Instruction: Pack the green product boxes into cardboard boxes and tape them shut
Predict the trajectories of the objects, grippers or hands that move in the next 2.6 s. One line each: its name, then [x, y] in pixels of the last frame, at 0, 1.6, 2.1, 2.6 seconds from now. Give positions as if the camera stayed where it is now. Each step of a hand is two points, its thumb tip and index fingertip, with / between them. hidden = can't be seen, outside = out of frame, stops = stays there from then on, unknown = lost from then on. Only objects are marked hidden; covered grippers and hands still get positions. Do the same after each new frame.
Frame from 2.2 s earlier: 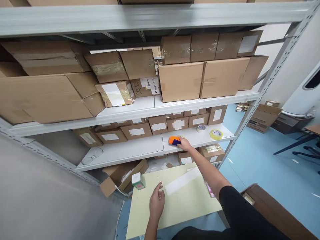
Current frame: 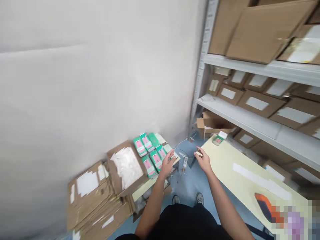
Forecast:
small cardboard box with white labels: [89, 185] [67, 212] [31, 224] [94, 180]
left hand: [175, 157]/[174, 151] [68, 230]/[69, 225] outside [88, 205]/[89, 185]
right hand: [195, 153]/[196, 148] [105, 213]/[102, 202] [88, 210]/[97, 193] [128, 181]/[132, 166]

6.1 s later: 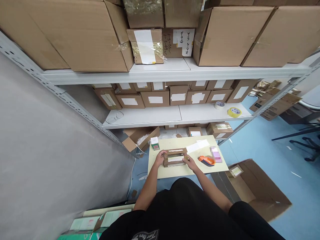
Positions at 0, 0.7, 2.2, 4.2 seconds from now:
small cardboard box with white labels: [175, 158] [175, 161] [179, 159] [177, 165]
left hand: [166, 155]/[166, 153] [167, 160]/[167, 157] [173, 153]/[166, 150] [175, 147]/[176, 150]
right hand: [183, 159]/[183, 155] [183, 161]/[185, 157] [208, 161]/[208, 158] unknown

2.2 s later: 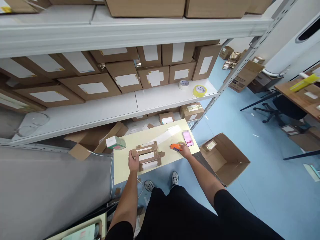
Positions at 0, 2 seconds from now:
small cardboard box with white labels: [147, 157] [138, 169]
left hand: [137, 153]/[131, 150] [132, 149]/[137, 151]

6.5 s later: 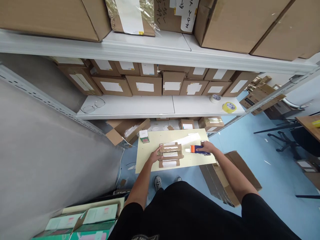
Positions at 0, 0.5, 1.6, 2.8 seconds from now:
orange tape dispenser: [197, 149] [184, 151] [199, 158] [199, 158]
left hand: [164, 157]/[162, 146] [165, 157]/[162, 146] [164, 150]/[160, 145] [162, 156]/[155, 148]
right hand: [197, 150]/[202, 149] [184, 150]/[188, 150] [178, 150]/[179, 149] [173, 154]/[175, 148]

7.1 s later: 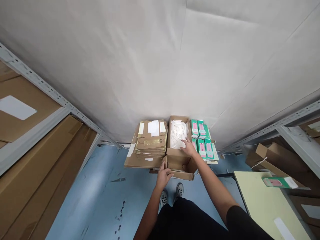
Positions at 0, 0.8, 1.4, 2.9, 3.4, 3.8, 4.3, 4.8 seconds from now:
small cardboard box with white labels: [180, 165] [180, 162] [188, 166] [304, 213] [296, 203] stops
green product box: [279, 182] [279, 182] [279, 182] [279, 182] [276, 174] [273, 169] [295, 187] [274, 204]
handful of white packing paper: hidden [182, 139] [196, 162] outside outside outside outside hidden
left hand: [172, 174]/[171, 172] [172, 173]/[171, 171] [180, 173]/[179, 171] [275, 198]/[278, 199] [276, 170]/[283, 168] [276, 168]/[282, 167] [293, 175]/[300, 170] [271, 194]/[281, 189]
right hand: [182, 147]/[181, 140] [177, 142]/[176, 138] [189, 162]/[189, 152] outside [291, 178]/[288, 177] [285, 171]/[285, 171] outside/[315, 199] [305, 223]/[310, 228]

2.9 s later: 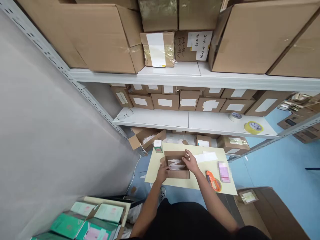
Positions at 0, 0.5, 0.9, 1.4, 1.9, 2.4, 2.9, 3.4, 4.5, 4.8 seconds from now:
small cardboard box with white labels: [177, 165] [171, 165] [171, 165] [171, 165] [171, 165] [175, 164] [180, 168] [183, 168] outside outside
green product box: [158, 146] [158, 146] [154, 146] [164, 148] [175, 165] [176, 164] [178, 168] [179, 170] outside outside
handful of white packing paper: [175, 164] [154, 157] [154, 157] [154, 157] hidden hidden hidden hidden hidden hidden
left hand: [170, 171]/[170, 168] [153, 151]/[153, 143] [151, 150]/[152, 143] [153, 153]/[152, 141] [168, 170]/[167, 156] [170, 165]/[169, 160] [173, 174]/[170, 172] [172, 179]/[173, 176] outside outside
right hand: [183, 158]/[184, 150] [159, 146]/[160, 143] [154, 147]/[156, 143] [170, 145]/[171, 144] [183, 162]/[187, 157] [185, 168]/[187, 160] [192, 171]/[191, 162] [194, 175]/[191, 165] outside outside

